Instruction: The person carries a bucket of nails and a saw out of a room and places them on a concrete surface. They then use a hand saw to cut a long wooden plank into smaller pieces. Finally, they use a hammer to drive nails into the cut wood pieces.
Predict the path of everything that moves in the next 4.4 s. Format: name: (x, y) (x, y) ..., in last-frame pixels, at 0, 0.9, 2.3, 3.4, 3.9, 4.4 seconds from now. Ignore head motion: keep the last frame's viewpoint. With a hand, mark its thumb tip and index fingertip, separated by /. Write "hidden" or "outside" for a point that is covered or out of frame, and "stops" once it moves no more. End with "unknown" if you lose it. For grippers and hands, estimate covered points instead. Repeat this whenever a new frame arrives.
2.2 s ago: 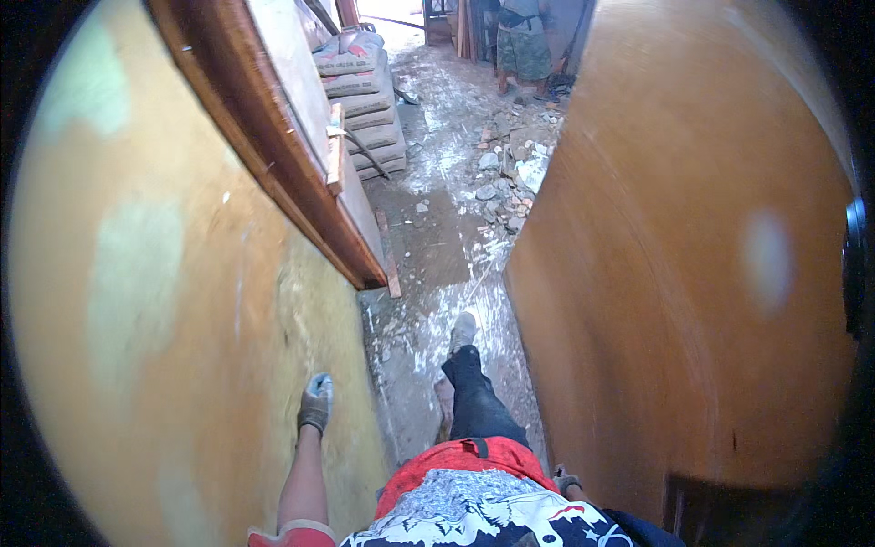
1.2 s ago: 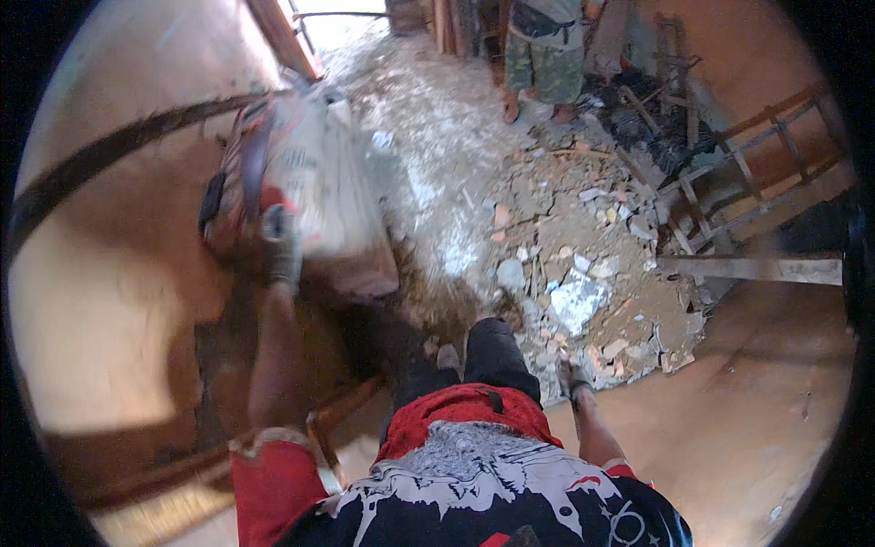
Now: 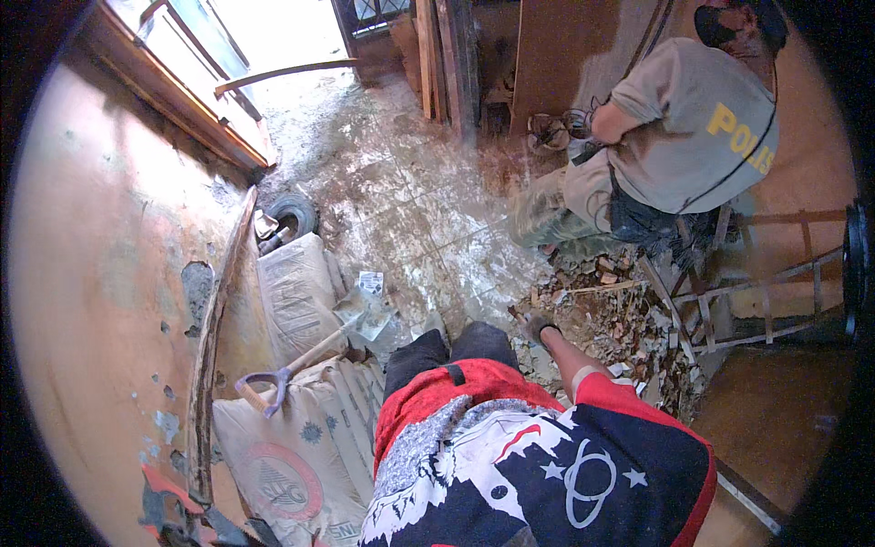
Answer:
hand saw with red-orange handle: (191, 517) (261, 212) (397, 98) (426, 95) stops
claw hammer with reddish head and wooden handle: hidden (231, 215) (376, 78) (404, 74) (409, 72) (412, 68)
wired rebar cage: hidden hidden (547, 120) (558, 103) stops
left hand: (163, 463)/(168, 464) (230, 213)/(235, 217) (387, 88)/(384, 97) (416, 86)/(411, 93) stops
right hand: (513, 319)/(522, 318) (490, 270)/(498, 274) (528, 134)/(535, 143) (557, 120)/(561, 127) (559, 115)/(563, 121) (538, 140)/(541, 146)

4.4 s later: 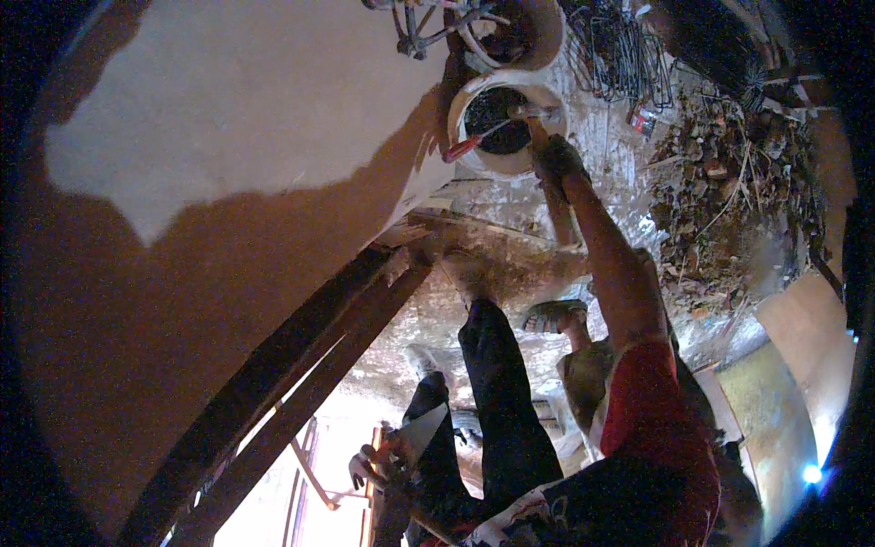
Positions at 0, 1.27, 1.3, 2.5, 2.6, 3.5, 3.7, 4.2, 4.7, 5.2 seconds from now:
hand saw with red-orange handle: (413, 438) (430, 417) (427, 418) (532, 485) (527, 492) (481, 514) (466, 500) (431, 517) (426, 515) (405, 515)
claw hammer with reddish head and wooden handle: (396, 495) (419, 479) (419, 481) (554, 509) (551, 514) (507, 520) (498, 506) (467, 514) (456, 516) (427, 515)
white bucket of nails: (503, 123) (517, 125) (512, 126) (553, 208) (568, 228) (497, 505) (453, 508) (419, 503) (417, 512) (393, 494)
narrow reddish-brown wooden beam: (304, 363) (304, 363) (304, 363) (304, 363) (304, 363) (304, 363) (304, 363) (304, 363) (304, 363) (260, 309)
hammer with dark head and wooden handle: (545, 153) (548, 80) (548, 80) (548, 80) (548, 80) (548, 80) (548, 80) hidden hidden hidden
left hand: (397, 446)/(401, 437) (420, 464)/(421, 451) (422, 466)/(423, 453) (559, 499)/(551, 488) (552, 507)/(544, 497) (483, 522)/(468, 514) (466, 508)/(466, 499) (452, 513)/(445, 505) (437, 512)/(438, 509) (408, 509)/(412, 507)
right hand: (528, 128)/(534, 117) (567, 118)/(561, 113) (564, 122)/(562, 117) (563, 196)/(549, 186) (572, 206)/(559, 195) (497, 502)/(491, 489) (465, 506)/(461, 499) (448, 522)/(445, 513) (447, 537)/(448, 523) (174, 418)/(150, 408)

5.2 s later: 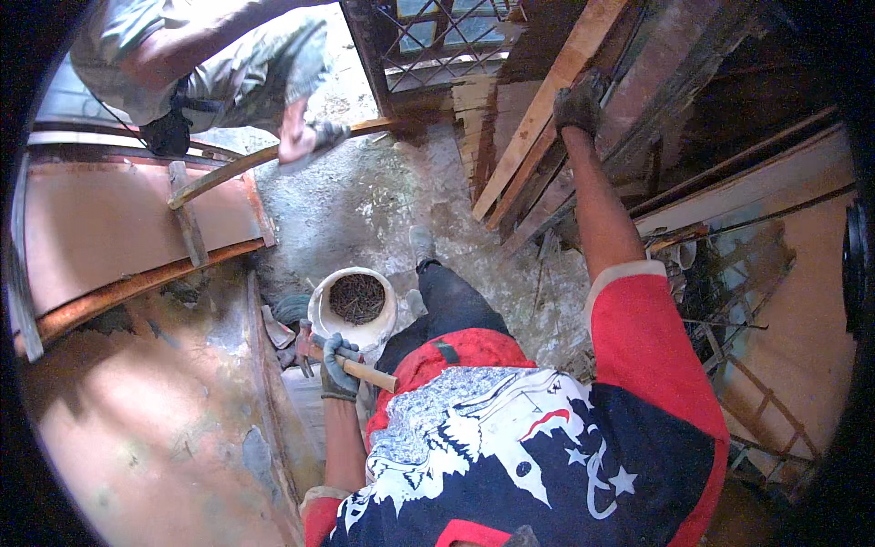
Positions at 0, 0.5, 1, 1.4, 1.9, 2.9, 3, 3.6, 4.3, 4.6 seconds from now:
hand saw with red-orange handle: (306, 342) (278, 316) (293, 277) (305, 250) (372, 247) (371, 242) (365, 239) (272, 209) (196, 197) (194, 98)
claw hammer with reddish head and wooden handle: (346, 364) (312, 336) (339, 323) (354, 331) (396, 296) (360, 265) (356, 264) (283, 247) (201, 199) (218, 115)
white bucket of nails: (353, 306) (330, 281) (343, 248) (355, 242) (396, 236) (393, 243) (392, 240) (335, 229) (272, 155) (267, 81)
narrow reddish-brown wooden beam: (540, 153) (483, 160) (374, 247) (383, 246) (426, 328) (412, 290) (415, 283) (531, 206) (537, 172) (529, 178)
left hand: (334, 338)/(336, 341) (306, 303)/(306, 307) (340, 296)/(339, 293) (355, 295)/(352, 283) (418, 297)/(402, 276) (383, 258)/(374, 251) (378, 252)/(371, 248) (292, 212)/(293, 221) (206, 136)/(213, 147) (206, 78)/(211, 84)
right hand: (558, 88)/(580, 80) (463, 131)/(490, 113) (311, 257)/(313, 237) (324, 256)/(316, 234) (456, 221)/(461, 217) (423, 283)/(422, 265) (428, 274)/(429, 257) (525, 230)/(533, 218) (519, 170)/(528, 170) (524, 167)/(541, 163)

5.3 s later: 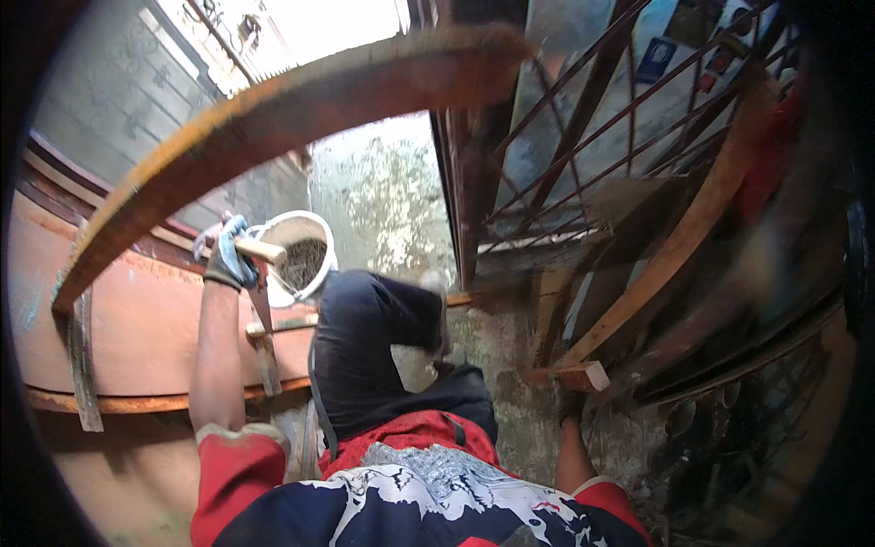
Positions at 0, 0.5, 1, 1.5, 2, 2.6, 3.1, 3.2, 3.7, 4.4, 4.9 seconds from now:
hand saw with red-orange handle: (260, 308) (296, 275) (310, 173) (281, 139) (281, 92) (287, 85) (305, 81) (307, 76) hidden hidden hidden
claw hammer with reddish head and wooden handle: (243, 246) (269, 236) (310, 202) (286, 111) (274, 91) (277, 83) (292, 80) (293, 74) (298, 37) (299, 7) outside
white bucket of nails: (293, 256) (321, 251) (337, 214) (316, 185) (303, 152) (307, 134) (312, 121) (313, 116) (313, 82) (312, 43) (300, 20)
narrow reddish-brown wooden beam: (563, 377) (513, 356) (440, 292) (402, 190) (389, 128) (395, 25) outside outside outside outside outside
left hand: (243, 218)/(240, 226) (263, 211)/(269, 215) (303, 201)/(310, 201) (290, 180)/(294, 184) (268, 142)/(271, 144) (278, 124)/(286, 126) (290, 121)/(295, 120) (294, 114)/(298, 114) (305, 72)/(308, 74) (308, 36)/(308, 39) (295, 16)/(294, 19)
right hand: (566, 376)/(574, 367) (515, 364)/(513, 354) (448, 319)/(460, 306) (413, 216)/(429, 223) (422, 148)/(440, 171) (422, 73)/(430, 73) (362, 5)/(369, 2) outside outside outside outside

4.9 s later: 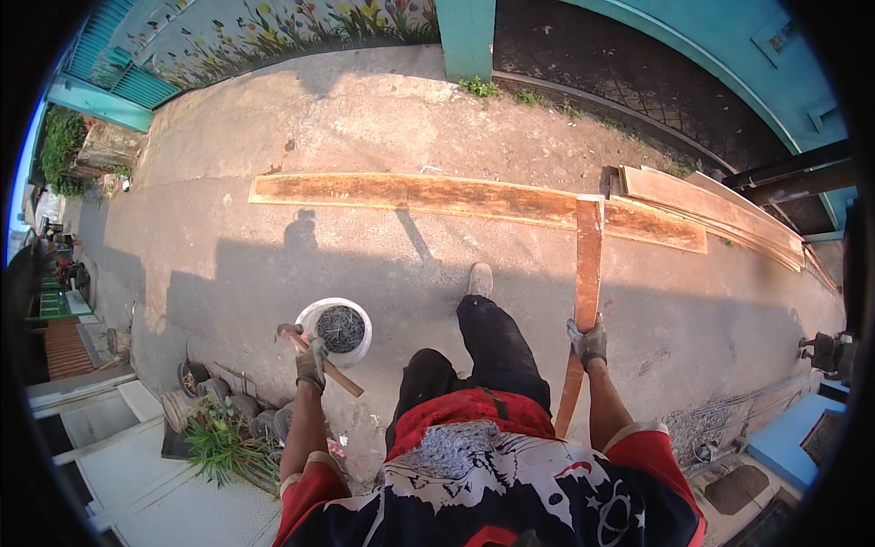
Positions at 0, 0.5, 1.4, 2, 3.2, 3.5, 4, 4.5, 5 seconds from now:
hand saw with red-orange handle: hidden (380, 125) (401, 128) (370, 135) (369, 142) stops
claw hammer with reddish head and wooden handle: (319, 360) (377, 134) (407, 127) (393, 148) (391, 156) stops
white bucket of nails: (335, 331) (397, 144) (438, 131) stops
narrow reddish-brown wooden beam: (585, 308) (534, 263) (500, 270) (514, 171) stops
long dark weathered plank: (472, 200) (472, 200) (472, 200) (472, 200) (492, 185) (493, 193) (438, 251) (404, 241) (412, 243)
long pale yellowish plank: hidden hidden hidden hidden (462, 216) (462, 216) (462, 216) (462, 216) (432, 200)
left hand: (318, 334)/(317, 336) (381, 138)/(378, 141) (395, 117)/(394, 121) (385, 155)/(383, 141) (380, 191)/(380, 185) (380, 193)/(380, 188) (367, 256)/(372, 258) (377, 247)/(373, 252) (375, 244)/(370, 250)
right hand: (568, 321)/(585, 314) (521, 273)/(538, 275) (500, 283)/(511, 282) (507, 170)/(509, 163) (531, 195)/(526, 201) (528, 204)/(528, 208) (519, 268)/(514, 272) (526, 230)/(532, 225) (502, 201)/(503, 187)

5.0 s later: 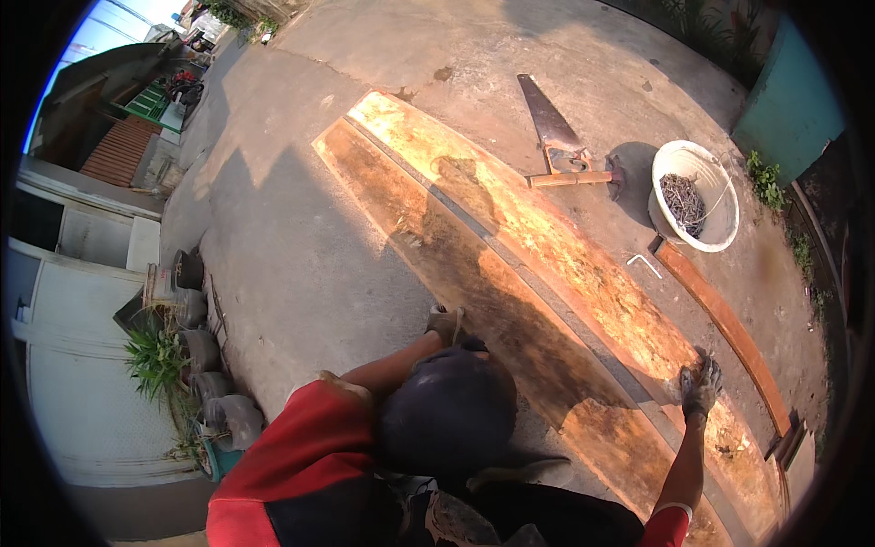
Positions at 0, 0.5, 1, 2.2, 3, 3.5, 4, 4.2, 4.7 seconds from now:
long dark weathered plank: (520, 335) (541, 342) (584, 410) (562, 360) (615, 422) stops
long pale yellowish plank: (581, 271) (590, 288) (637, 356) (617, 305) (666, 388) (672, 381) (678, 371) (678, 366) (666, 366)
left hand: (463, 304)/(450, 303) (469, 303)/(458, 301) (444, 264)/(449, 234) (611, 308)/(641, 265) (534, 256)/(554, 219) (533, 217)/(551, 201) (525, 267)/(560, 240) (535, 260)/(563, 224) (538, 255)/(565, 214)
right hand: (687, 375)/(703, 355) (679, 359)/(691, 342) (680, 351)/(686, 346) (654, 497)/(640, 502) (672, 452)/(703, 448) (687, 410)/(701, 392) (688, 417)/(700, 404) (680, 422)/(696, 415) (687, 370)/(707, 365)

